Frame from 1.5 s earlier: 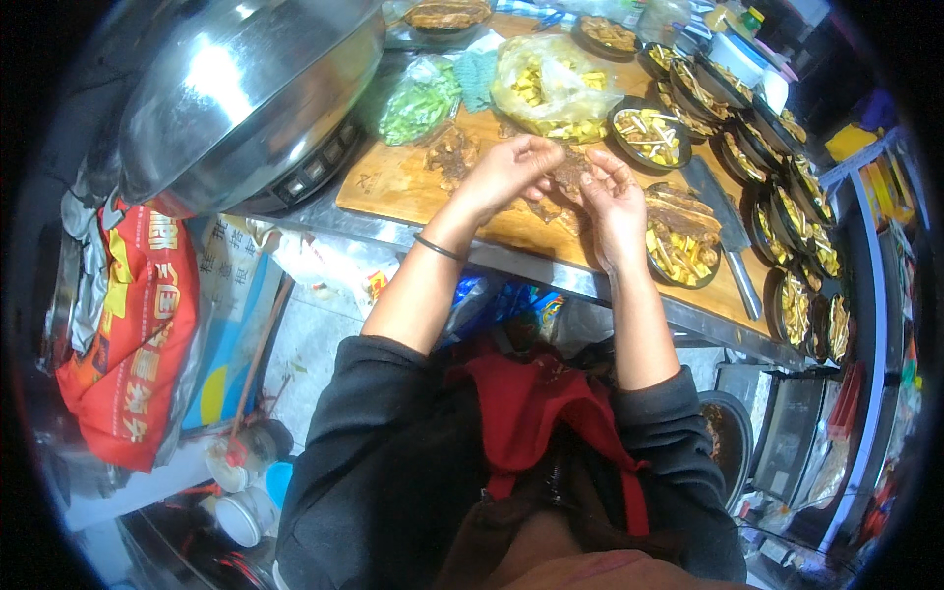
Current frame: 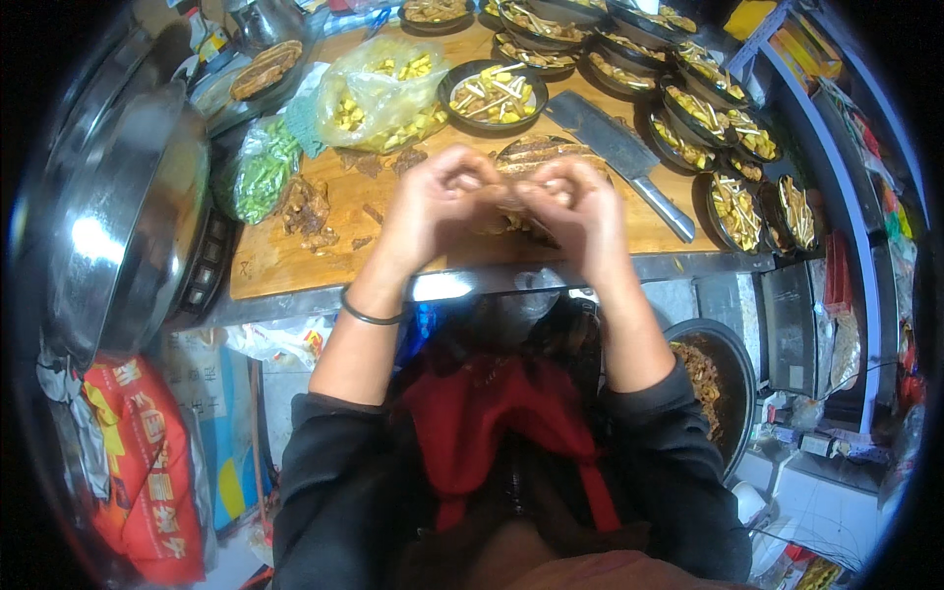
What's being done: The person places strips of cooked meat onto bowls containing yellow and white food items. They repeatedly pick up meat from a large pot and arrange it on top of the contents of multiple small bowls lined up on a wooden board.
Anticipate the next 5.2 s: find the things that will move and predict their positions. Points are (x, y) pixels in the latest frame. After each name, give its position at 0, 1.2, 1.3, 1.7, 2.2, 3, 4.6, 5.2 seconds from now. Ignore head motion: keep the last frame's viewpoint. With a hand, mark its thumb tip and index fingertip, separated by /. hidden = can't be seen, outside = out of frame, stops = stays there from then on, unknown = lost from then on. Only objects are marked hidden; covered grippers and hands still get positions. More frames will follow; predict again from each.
brown cooked meat slice: (509, 199) (575, 179) (586, 179) (547, 180) stops
long cooked meat slice: hidden hidden hidden hidden hidden (644, 440) (557, 149) (550, 163)
left hand: (497, 187)/(493, 182) (550, 147)/(552, 138) (563, 171)/(565, 163) (525, 135)/(522, 132) (476, 151)/(484, 145) (431, 87)/(432, 71) (524, 154)/(531, 144) (500, 167)/(503, 157)
right hand: (519, 190)/(530, 183) (614, 172)/(615, 164) (610, 178)/(612, 169) (619, 195)/(618, 183) (737, 403)/(741, 397) (650, 428)/(645, 432) (570, 166)/(579, 158) (595, 175)/(600, 164)

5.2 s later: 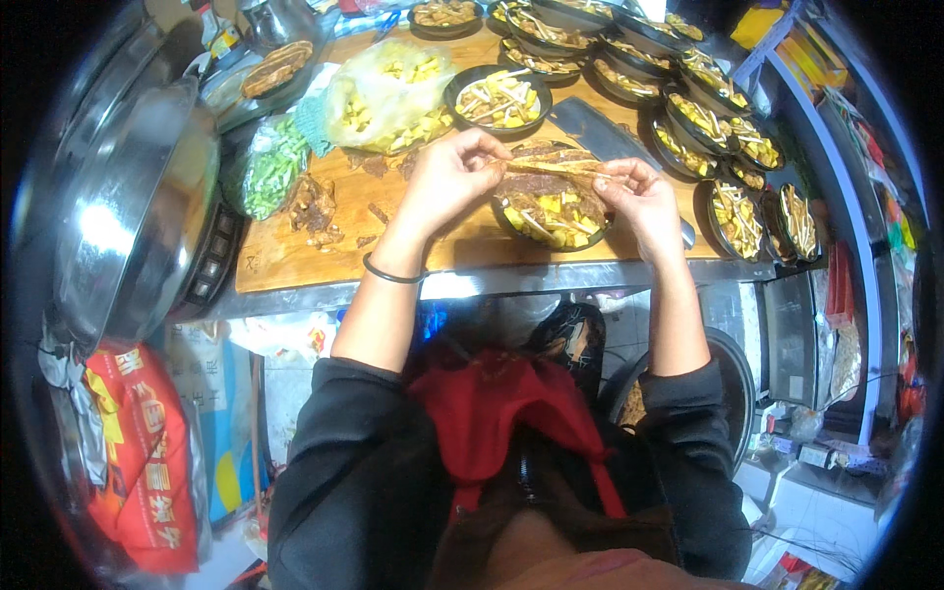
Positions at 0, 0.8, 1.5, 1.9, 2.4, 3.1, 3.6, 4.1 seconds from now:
long cooked meat slice: (552, 168) (581, 181) (563, 158) (544, 150) (532, 155) (612, 120) (573, 151) (556, 175)
left hand: (502, 171)/(506, 161) (530, 185)/(531, 178) (569, 194)/(565, 171) (532, 185)/(523, 178) (494, 191)/(489, 188) (421, 189)/(442, 136) (552, 153)/(558, 125) (522, 187)/(522, 174)
right hand: (596, 181)/(601, 169) (625, 185)/(627, 173) (590, 152)/(592, 141) (542, 155)/(547, 132) (556, 140)/(553, 125) (627, 107)/(624, 97) (597, 143)/(592, 130) (606, 174)/(607, 161)

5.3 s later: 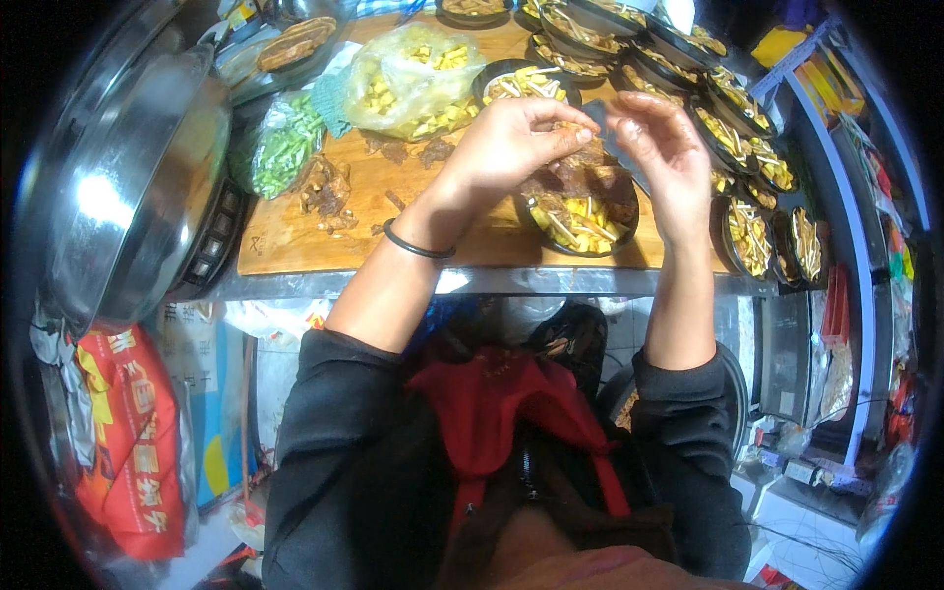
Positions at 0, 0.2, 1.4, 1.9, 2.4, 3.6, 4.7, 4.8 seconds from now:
long cooked meat slice: (575, 145) (600, 145) (562, 186) (575, 195) (570, 194) (597, 192) stops
left hand: (584, 138)/(590, 129) (592, 140)/(605, 133) (532, 188)/(521, 187) (535, 196)/(527, 190) (527, 197)/(525, 191) (556, 218)/(564, 204) (547, 204)/(537, 188) (543, 205)/(535, 190)
right hand: (620, 120)/(619, 96) (599, 154)/(592, 128) (595, 183)/(604, 172) (623, 191)/(627, 186) (612, 193)/(618, 188) (638, 192)/(638, 182) (654, 195)/(657, 189) (655, 195)/(657, 189)

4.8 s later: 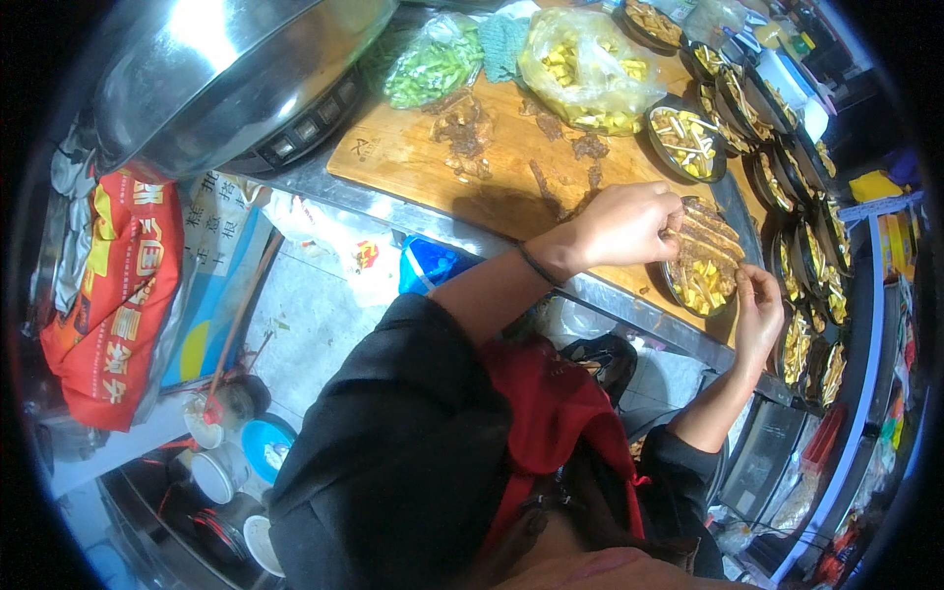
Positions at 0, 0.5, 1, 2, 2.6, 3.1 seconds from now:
small cooked meat piece: (586, 202) (586, 202) (586, 202) (586, 202) (650, 244) (693, 276)
left hand: (668, 246)/(666, 229) (660, 221)/(650, 215) (655, 216)/(660, 207) (540, 167)/(551, 157) (611, 162)/(596, 152) (708, 298)/(712, 286)
right hand: (741, 276)/(743, 272) (741, 276)/(743, 266) (752, 280)/(753, 268) (758, 315)/(762, 305) (748, 314)/(754, 299) (694, 300)/(714, 276)

